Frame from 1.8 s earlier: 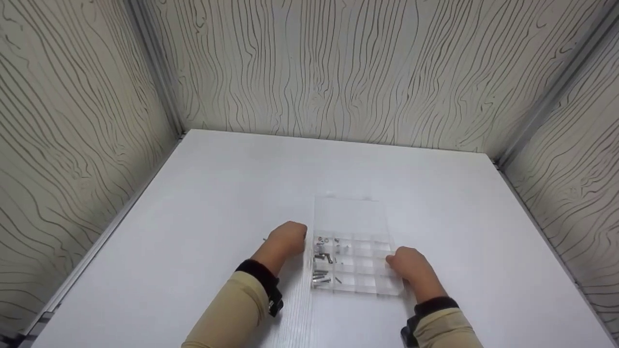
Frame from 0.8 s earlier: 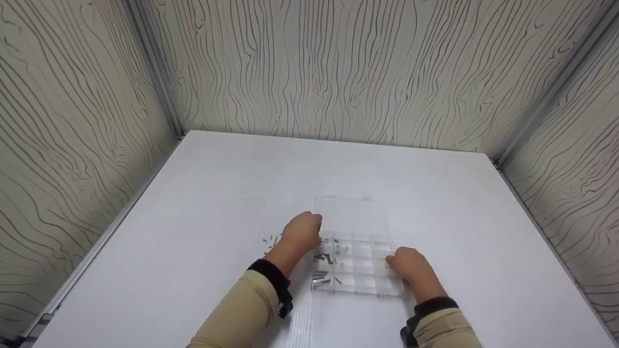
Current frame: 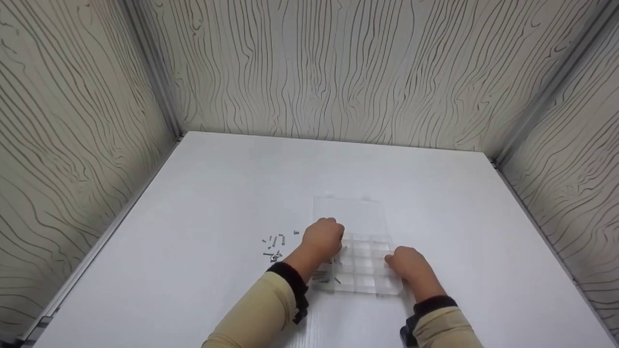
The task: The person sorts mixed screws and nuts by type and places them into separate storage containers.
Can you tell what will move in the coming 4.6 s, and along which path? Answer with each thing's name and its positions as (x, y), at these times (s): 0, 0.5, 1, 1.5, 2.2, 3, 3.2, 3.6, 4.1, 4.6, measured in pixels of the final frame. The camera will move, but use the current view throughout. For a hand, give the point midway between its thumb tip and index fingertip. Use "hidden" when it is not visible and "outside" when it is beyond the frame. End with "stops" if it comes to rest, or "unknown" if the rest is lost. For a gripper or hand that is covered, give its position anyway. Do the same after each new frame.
left hand: (344, 248) (313, 225) (301, 240) (311, 237) (346, 251) (301, 237) (293, 242) (294, 241) (324, 247) (336, 263)

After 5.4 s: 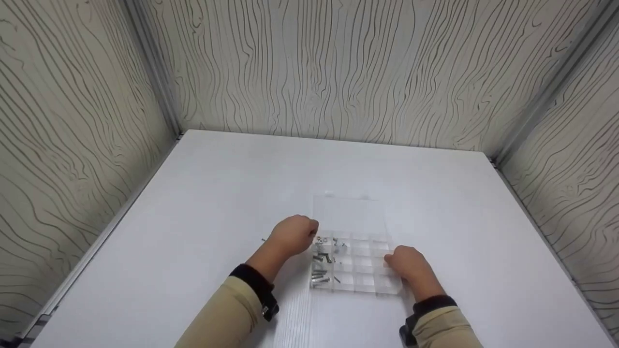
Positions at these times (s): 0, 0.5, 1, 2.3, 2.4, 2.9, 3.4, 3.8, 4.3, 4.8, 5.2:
left hand: (318, 243) (283, 239) (284, 248) (328, 278) (328, 274) (288, 244) (270, 239) (272, 244) (312, 245) (341, 258) (341, 260)

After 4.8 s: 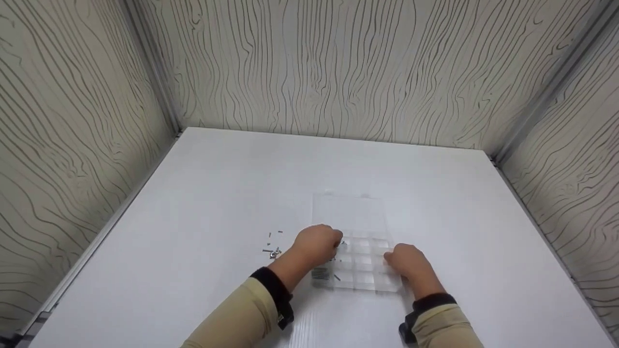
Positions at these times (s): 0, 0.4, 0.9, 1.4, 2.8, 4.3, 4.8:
left hand: (341, 256) (341, 258) (298, 242) (278, 259) (350, 277) (280, 246) (297, 238)

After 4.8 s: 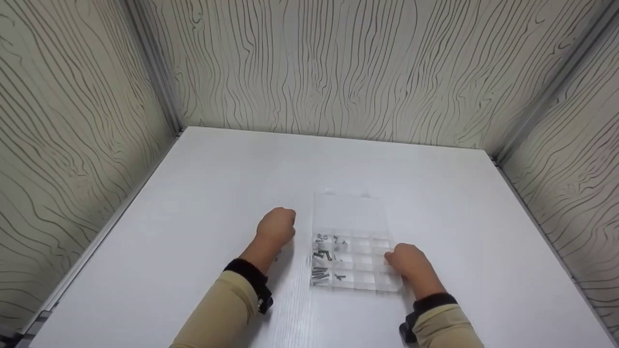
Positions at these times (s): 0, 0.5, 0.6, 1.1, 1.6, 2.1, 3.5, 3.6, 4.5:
left hand: (297, 237) (339, 254) (342, 257) (337, 246) (301, 228) (287, 236) (343, 262) (341, 260) (282, 262)

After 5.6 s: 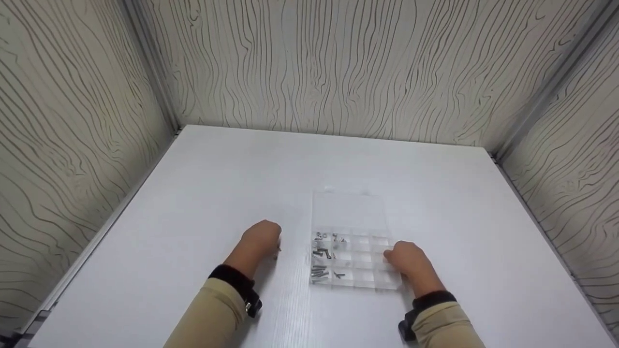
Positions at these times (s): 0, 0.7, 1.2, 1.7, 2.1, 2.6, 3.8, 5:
left hand: (281, 259) (283, 252) (316, 236) (323, 242) (304, 235) (277, 244) (341, 256) (273, 234)

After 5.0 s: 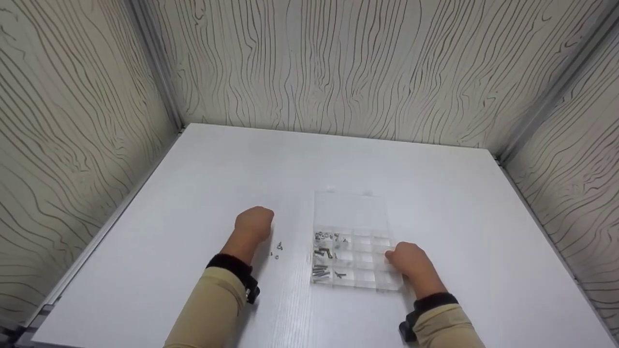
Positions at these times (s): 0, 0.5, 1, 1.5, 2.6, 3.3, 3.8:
left hand: (274, 233) (266, 237) (290, 239) (335, 248) (294, 251) (284, 256) (301, 248)

